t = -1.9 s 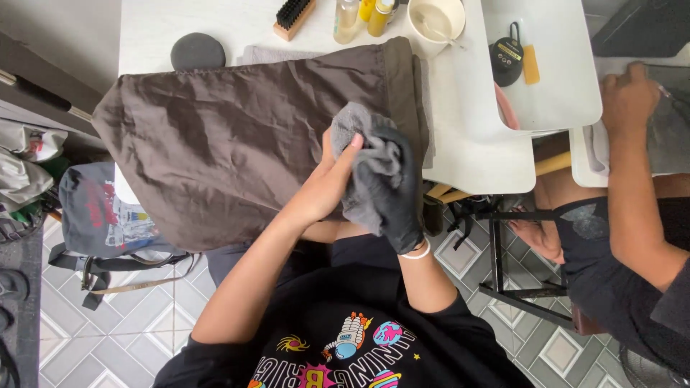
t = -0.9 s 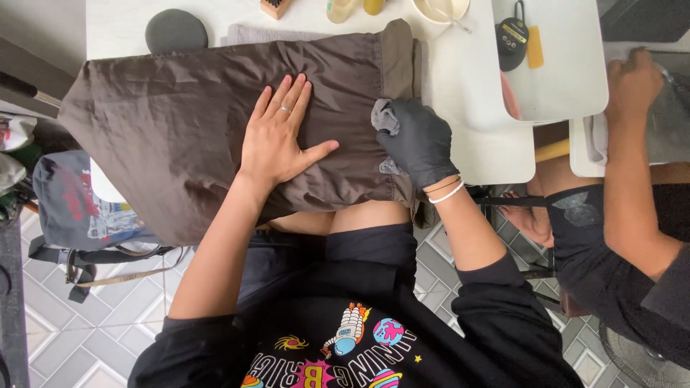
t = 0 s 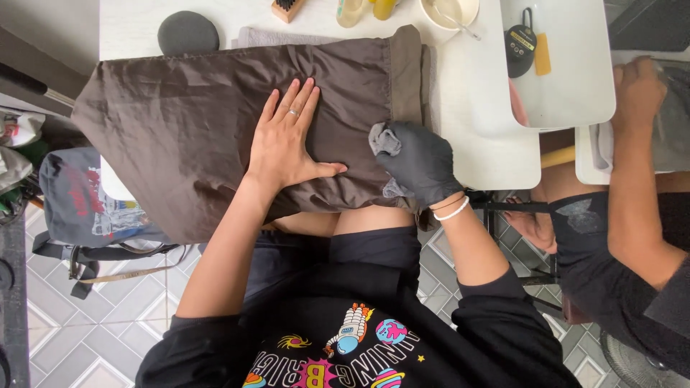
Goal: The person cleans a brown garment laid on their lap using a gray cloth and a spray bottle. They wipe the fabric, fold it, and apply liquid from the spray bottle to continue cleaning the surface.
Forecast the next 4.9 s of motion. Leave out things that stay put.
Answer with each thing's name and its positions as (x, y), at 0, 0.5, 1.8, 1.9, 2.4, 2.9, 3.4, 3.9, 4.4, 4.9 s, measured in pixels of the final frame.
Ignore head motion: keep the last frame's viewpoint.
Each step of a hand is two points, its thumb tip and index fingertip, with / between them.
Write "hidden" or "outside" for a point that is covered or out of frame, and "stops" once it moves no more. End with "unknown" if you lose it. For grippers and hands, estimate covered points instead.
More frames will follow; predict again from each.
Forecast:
brown fabric garment: (244, 131) (243, 134) (245, 135) (248, 138) (247, 138) (245, 136) (260, 135) (256, 130) (262, 133) (268, 134)
gray cleaning cloth: (386, 143) (321, 144) (350, 135) (363, 138) (349, 140) (375, 140) (370, 134) (278, 147) (347, 142) (177, 203)
left hand: (343, 172)/(318, 88) (336, 177)/(315, 88) (342, 176)/(314, 89) (343, 177)/(315, 90) (339, 177)/(314, 91) (341, 175)/(315, 90) (247, 131)/(233, 103) (237, 129)/(227, 98) (183, 169)/(145, 161) (160, 209)/(172, 218)
right hand: (376, 148)/(386, 139) (319, 152)/(321, 133) (343, 140)/(355, 138) (354, 141)/(368, 139) (344, 147)/(350, 125) (370, 142)/(378, 135) (363, 140)/(370, 128) (282, 152)/(280, 141) (345, 149)/(347, 133) (182, 207)/(172, 192)

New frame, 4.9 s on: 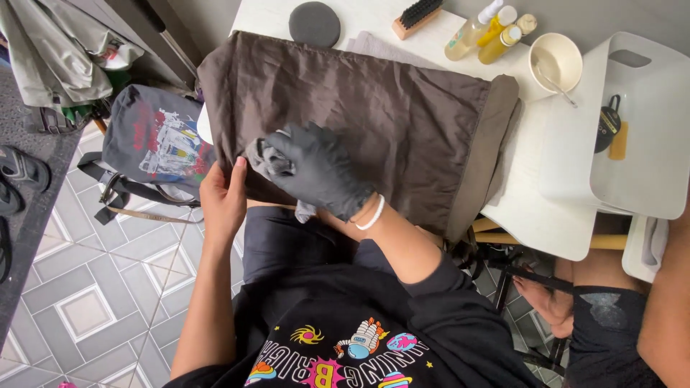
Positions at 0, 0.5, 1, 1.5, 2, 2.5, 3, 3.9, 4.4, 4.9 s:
brown fabric garment: (350, 129) (343, 131) (345, 132) (343, 135) (339, 136) (352, 136) (341, 131) (341, 122) stops
gray cleaning cloth: (271, 160) (338, 152) (423, 157) (393, 168) (452, 172) (494, 198) (462, 178) (396, 169) (468, 182) (505, 160)
left hand: (238, 162)/(243, 174) (226, 148)/(234, 163) (224, 142)/(227, 159) (244, 144)/(229, 161) (229, 144)/(221, 159) (290, 167)/(278, 148) (441, 199)/(455, 149) (413, 137)/(432, 119) stops
right hand: (273, 165)/(272, 149) (334, 156)/(343, 148) (420, 160)/(434, 151) (397, 173)/(404, 159) (446, 178)/(461, 169) (500, 198)/(522, 174) (467, 176)/(481, 152) (403, 172)/(409, 167) (474, 181)/(488, 171) (512, 162)/(536, 138)

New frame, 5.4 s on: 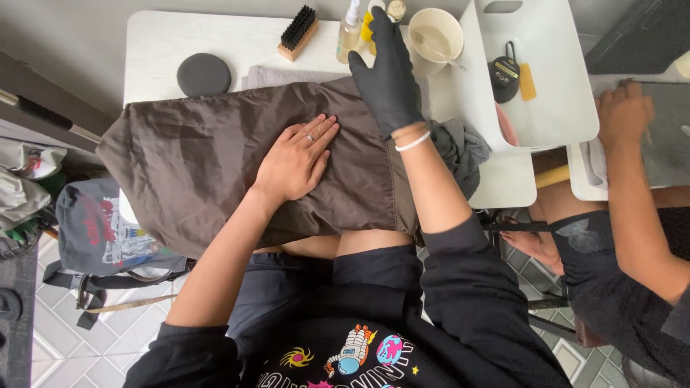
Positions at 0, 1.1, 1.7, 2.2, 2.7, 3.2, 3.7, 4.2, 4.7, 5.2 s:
clear spray bottle: (349, 34) (384, 118) (422, 226) (424, 225) (392, 220) (310, 216) (220, 197) (223, 170) (334, 94) (334, 34)
left hand: (328, 154)/(338, 125) (328, 154)/(338, 125) (389, 160)/(394, 135) (262, 136)/(263, 115) (168, 263)/(167, 255) (178, 281)/(187, 276) (176, 316)/(192, 290) (197, 309)/(204, 284) (272, 275)/(278, 267) (345, 277)/(351, 273)
right hand: (355, 56)/(375, 12) (395, 117)/(405, 73) (411, 220)/(419, 197) (416, 216)/(423, 199) (383, 214)/(387, 192) (305, 211)/(293, 189) (222, 203)/(193, 188) (226, 177)/(196, 161) (323, 99)/(346, 50) (322, 29)/(336, 17)

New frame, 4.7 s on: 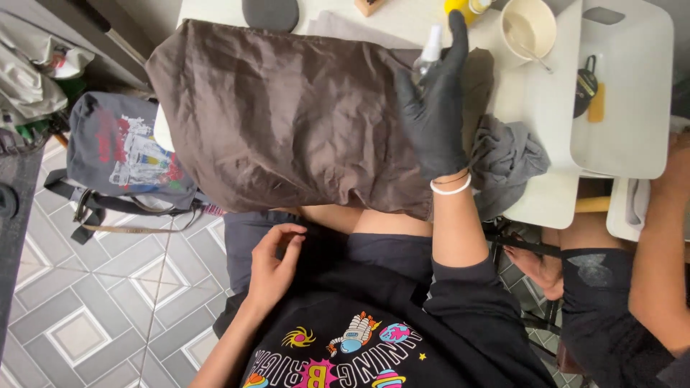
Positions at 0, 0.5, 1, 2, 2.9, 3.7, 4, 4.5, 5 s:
brown fabric garment: (313, 121) (313, 121) (313, 121) (307, 115) (312, 111) (299, 114) (299, 118) stops
gray cleaning cloth: (505, 162) (505, 162) (505, 162) (464, 158) (454, 178) (460, 173) (448, 185) (410, 182) (458, 175)
clear spray bottle: (427, 63) outside (415, 11) stops
left hand: (297, 237)/(303, 231) (374, 257)/(381, 254) (370, 249)/(377, 242) (439, 112)/(447, 99) (426, 117)/(436, 103) (370, 201)/(382, 204) (374, 192)/(387, 194) (365, 190)/(379, 191) (351, 185)/(366, 184)
right hand: (407, 66)/(453, 17) outside (456, 49)/(488, 16) (454, 174)/(479, 158) (433, 187)/(458, 172) (449, 182)/(475, 162) (438, 193)/(468, 174) (406, 189)/(426, 177) (454, 180)/(479, 170)

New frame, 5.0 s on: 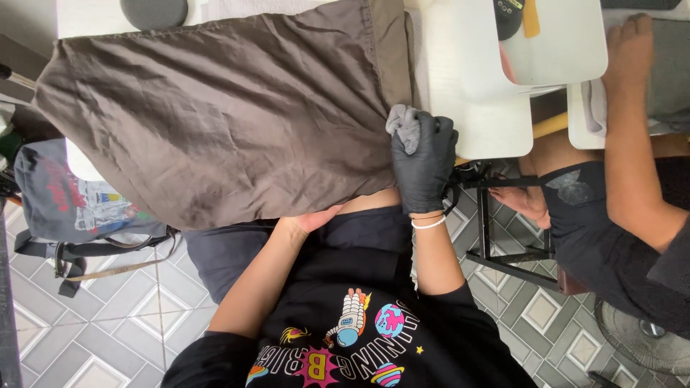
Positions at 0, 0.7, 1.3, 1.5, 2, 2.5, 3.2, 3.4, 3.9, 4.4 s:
brown fabric garment: (232, 116) (234, 117) (240, 120) (243, 121) (247, 120) (260, 115) (262, 113) (263, 114) (260, 115) (257, 115)
gray cleaning cloth: (405, 128) (322, 153) (318, 166) (298, 163) (305, 147) (191, 173) (174, 129) (164, 174) (174, 177) (196, 174)
left hand: (301, 167)/(318, 162) (258, 170)/(275, 160) (232, 178)/(250, 163) (224, 180)/(242, 164) (149, 233)/(168, 211) (135, 218)/(156, 193) (143, 209)/(143, 201) (126, 175)/(142, 191) (91, 176)/(117, 199) (86, 175)/(114, 205)
right hand: (397, 134)/(417, 116) (268, 196)/(256, 169) (278, 197)/(278, 176) (253, 185)/(254, 159) (259, 154)/(268, 138) (142, 208)/(128, 193) (155, 128)/(168, 114) (138, 185)/(133, 165) (135, 196)/(121, 174) (189, 170)/(196, 131)

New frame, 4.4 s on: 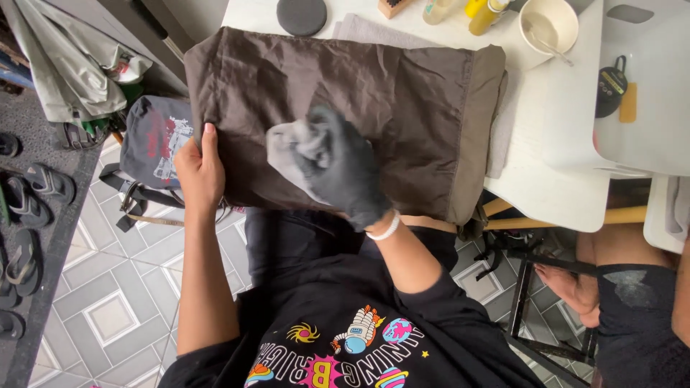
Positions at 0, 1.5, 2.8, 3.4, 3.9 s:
brown fabric garment: (343, 124) (357, 83) (359, 78) (363, 83) (363, 85)
gray cleaning cloth: (299, 151) (474, 142) (375, 104) (403, 120) (429, 144)
left hand: (206, 129)/(214, 160) (237, 35)/(231, 31) (276, 81)/(279, 61) (278, 87)/(278, 60) (276, 85)/(274, 56)
right hand: (295, 146)/(313, 117) (515, 108)/(524, 94) (304, 103)/(307, 96) (328, 111)/(338, 102) (361, 130)/(369, 119)

